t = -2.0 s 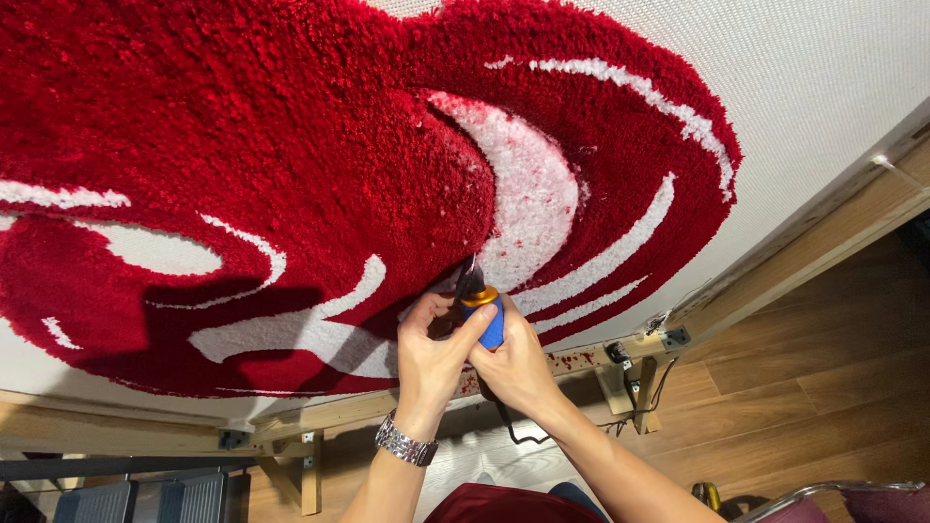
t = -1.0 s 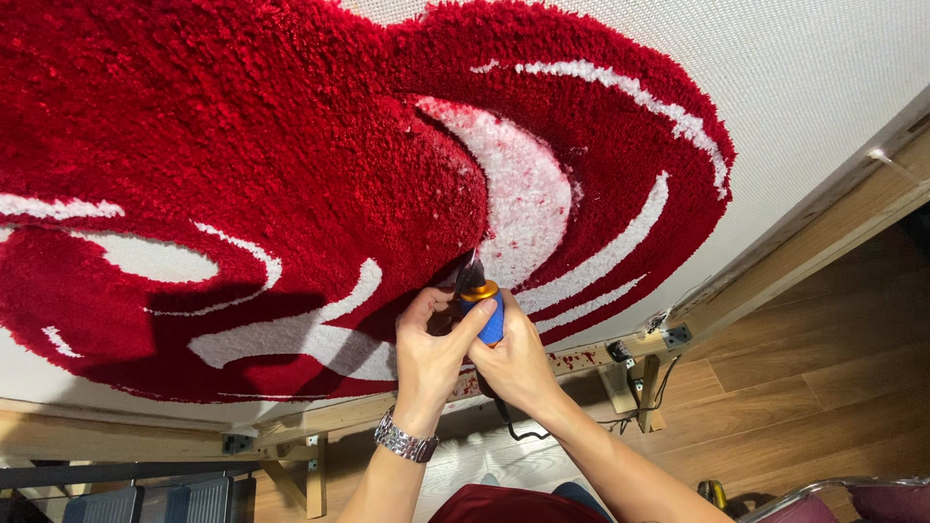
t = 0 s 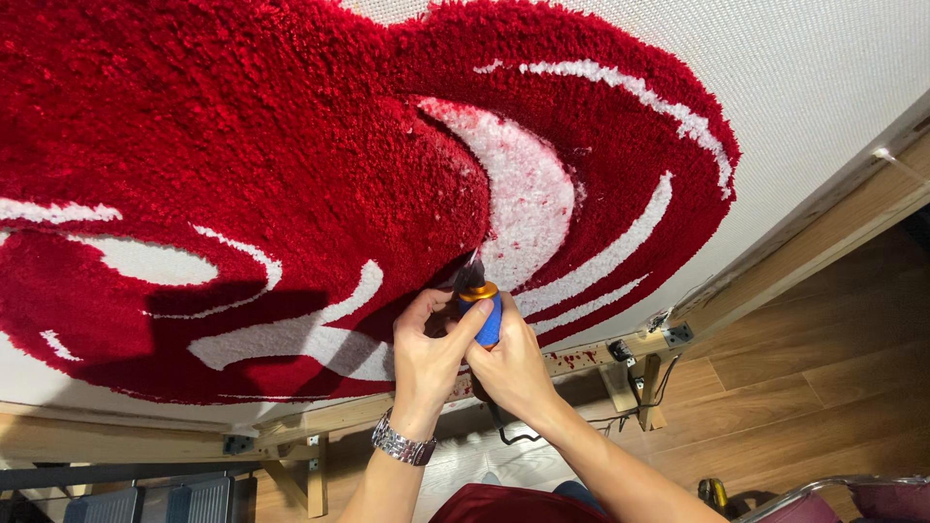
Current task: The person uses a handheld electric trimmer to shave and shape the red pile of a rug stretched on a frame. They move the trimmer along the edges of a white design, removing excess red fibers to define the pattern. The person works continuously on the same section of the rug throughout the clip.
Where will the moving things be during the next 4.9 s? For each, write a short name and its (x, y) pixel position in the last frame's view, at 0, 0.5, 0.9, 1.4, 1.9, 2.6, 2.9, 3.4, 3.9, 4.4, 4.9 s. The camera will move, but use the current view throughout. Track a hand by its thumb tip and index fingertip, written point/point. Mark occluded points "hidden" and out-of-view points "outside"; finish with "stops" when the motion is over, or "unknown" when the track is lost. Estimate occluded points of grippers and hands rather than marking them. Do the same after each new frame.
electric trimmer with blue grip: (485, 320) (487, 318) (487, 328) (487, 322) (488, 329) (494, 316) (493, 323) (501, 319) (487, 351) (456, 337) (453, 326)
left hand: (491, 302)/(464, 301) (491, 301)/(462, 299) (495, 314)/(463, 309) (493, 306)/(465, 303) (493, 314)/(463, 312) (501, 302)/(470, 298) (498, 306)/(466, 304) (507, 304)/(480, 298) (476, 329)/(477, 310) (458, 332)/(444, 310) (459, 326)/(445, 299)
right hand: (458, 323)/(470, 312) (453, 317)/(471, 310) (450, 328)/(472, 317) (452, 322)/(475, 317) (455, 329)/(471, 321) (462, 315)/(479, 312) (467, 327)/(477, 319) (473, 321)/(481, 311) (473, 362)/(473, 359) (436, 346)/(434, 347) (428, 330)/(436, 339)

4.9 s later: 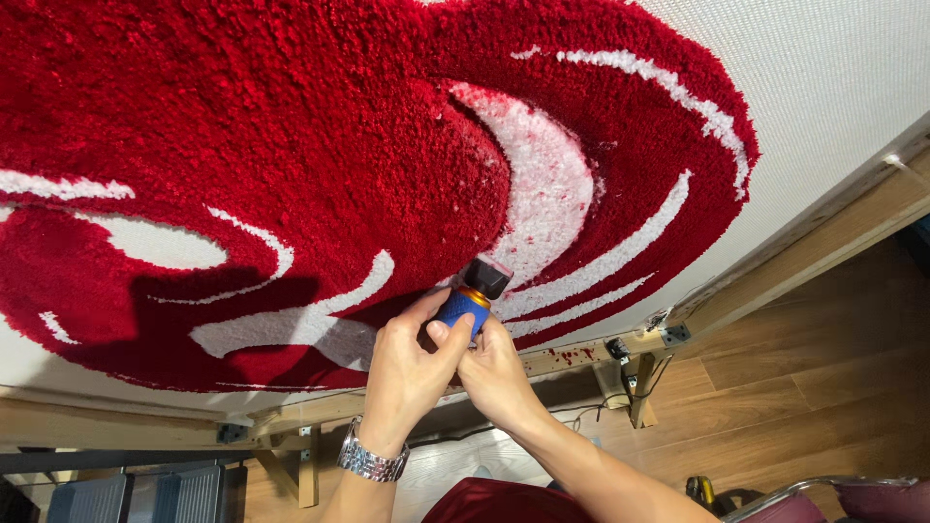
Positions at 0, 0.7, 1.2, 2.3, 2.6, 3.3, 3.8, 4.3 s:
electric trimmer with blue grip: (461, 320) (466, 309) (470, 309) (473, 307) (475, 305) (477, 302) (483, 323) (506, 332)
left hand: (468, 320)/(453, 292) (474, 310)/(458, 283) (476, 312)/(460, 284) (479, 309)/(462, 282) (480, 307)/(463, 280) (482, 306)/(466, 276) (487, 314)/(476, 293) (496, 324)/(484, 309)
right hand: (435, 324)/(443, 332) (444, 314)/(441, 317) (447, 314)/(445, 309) (449, 314)/(457, 322) (450, 311)/(457, 320) (453, 311)/(455, 304) (459, 327)/(464, 317) (491, 330)/(494, 331)

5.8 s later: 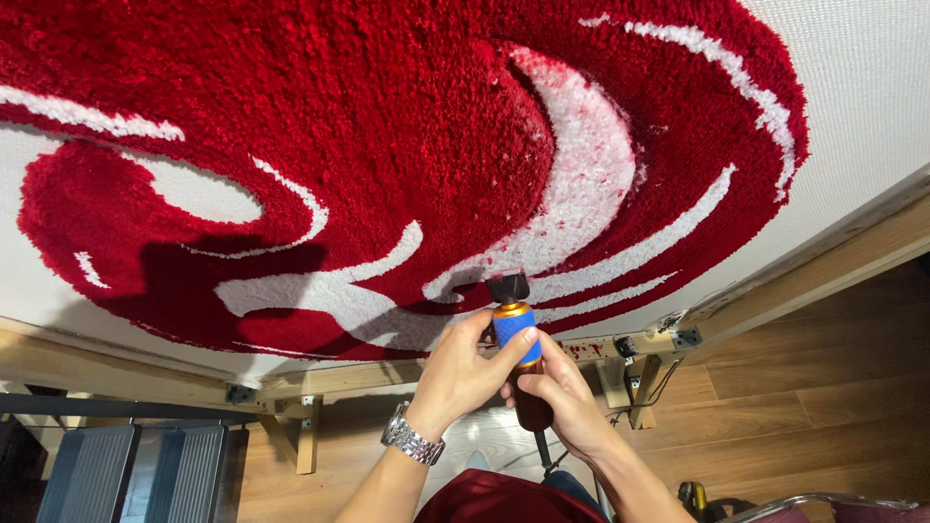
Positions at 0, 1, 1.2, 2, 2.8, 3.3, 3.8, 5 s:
electric trimmer with blue grip: (519, 344) (515, 340) (515, 340) (520, 333) (534, 320) (542, 319) (543, 318) (569, 289)
left hand: (531, 331)/(519, 337) (533, 336)/(522, 351) (532, 333)/(524, 344) (539, 327)/(531, 333) (536, 319)/(536, 316) (537, 321)/(543, 307) (539, 323)/(546, 322) (563, 288)/(556, 311)
right hand: (519, 381)/(502, 337) (531, 387)/(501, 340) (530, 385)/(503, 336) (531, 377)/(506, 325) (549, 366)/(525, 296) (555, 366)/(536, 294) (556, 364)/(532, 299) (558, 314)/(567, 268)

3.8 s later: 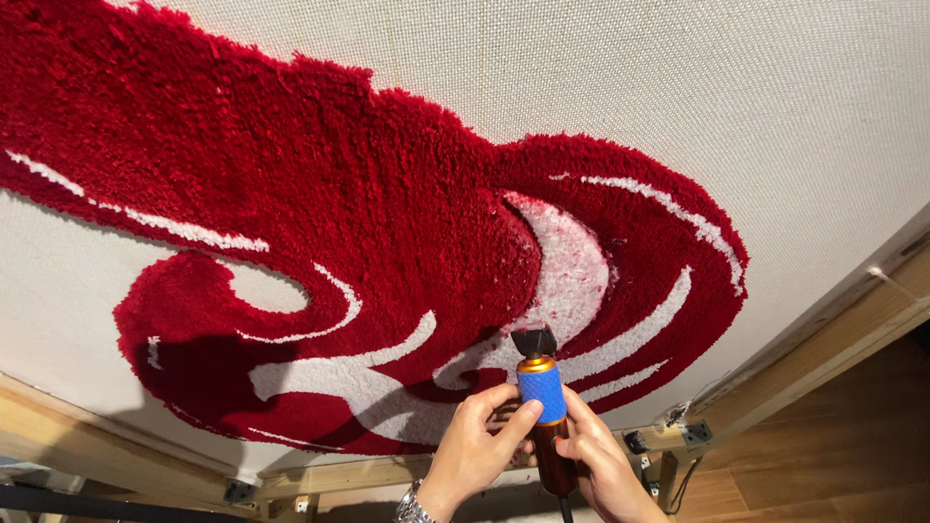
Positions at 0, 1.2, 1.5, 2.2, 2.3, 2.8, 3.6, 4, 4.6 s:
electric trimmer with blue grip: (543, 401) (564, 374) (564, 366) (543, 388) (540, 384) (536, 381) (535, 374) stops
left hand: (539, 405)/(546, 405) (558, 372)/(554, 393) (555, 366)/(553, 384) (538, 381)/(527, 400) (536, 377)/(519, 398) (531, 374)/(524, 391) (531, 368)/(526, 379) (533, 370)/(535, 376) (536, 364)/(537, 364)
right hand: (557, 446)/(533, 385) (556, 397)/(562, 355) (555, 389)/(559, 354) (538, 404)/(531, 374) (536, 400)/(530, 375) (531, 397)/(527, 366) (531, 390)/(527, 357) (533, 393)/(528, 361) (537, 388)/(534, 356)

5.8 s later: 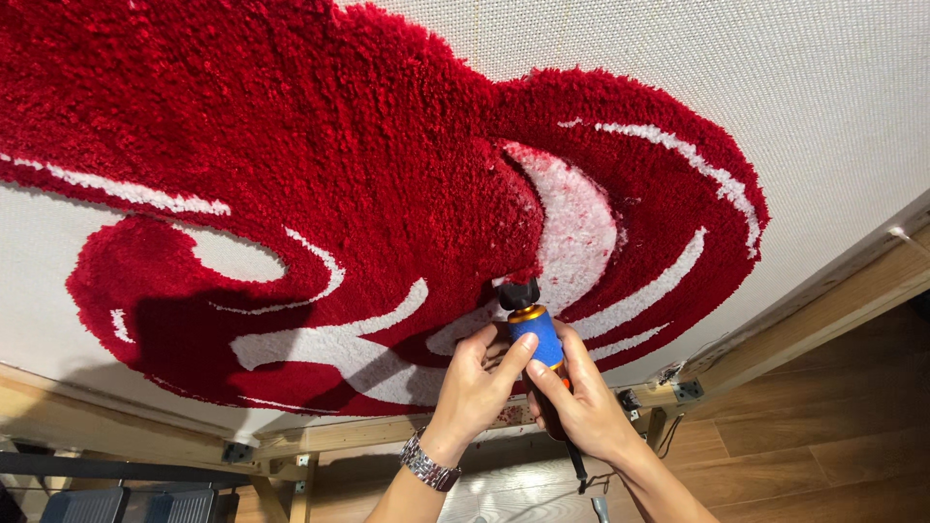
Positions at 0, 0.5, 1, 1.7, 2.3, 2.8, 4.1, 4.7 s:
electric trimmer with blue grip: (538, 344) (541, 333) (543, 327) (541, 315) (553, 328) (554, 317) (560, 311) (555, 299)
left hand: (533, 340)/(534, 342) (533, 327)/(533, 330) (534, 321)/(535, 318) (531, 309)/(536, 297) (543, 325)/(546, 314) (544, 313)/(544, 295) (545, 309)/(553, 300) (539, 296)/(549, 290)
right hand: (533, 363)/(533, 324) (537, 350)/(539, 313) (537, 346)/(538, 308) (534, 337)/(538, 291) (546, 351)/(547, 309) (550, 340)/(550, 297) (554, 337)/(558, 294) (547, 326)/(553, 278)

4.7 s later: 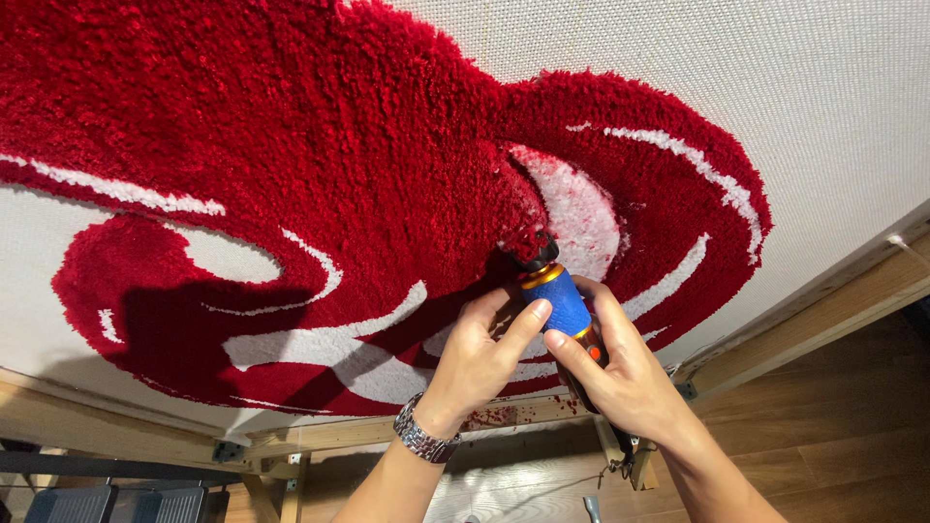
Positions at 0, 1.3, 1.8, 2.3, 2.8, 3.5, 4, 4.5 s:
electric trimmer with blue grip: (559, 308) (580, 310) (576, 299) (568, 289) (581, 308) (571, 298) (560, 323) (553, 313)
left hand: (544, 306)/(553, 299) (563, 307)/(565, 302) (557, 297)/(563, 282) (547, 290)/(554, 275) (558, 305)/(559, 314) (550, 296)/(556, 301) (541, 318)/(546, 301) (534, 308)/(544, 291)
right hand: (551, 335)/(556, 286) (575, 335)/(569, 283) (571, 325)/(565, 273) (561, 320)/(557, 266) (572, 336)/(571, 287) (564, 327)/(564, 279) (553, 350)/(557, 306) (545, 337)/(551, 294)

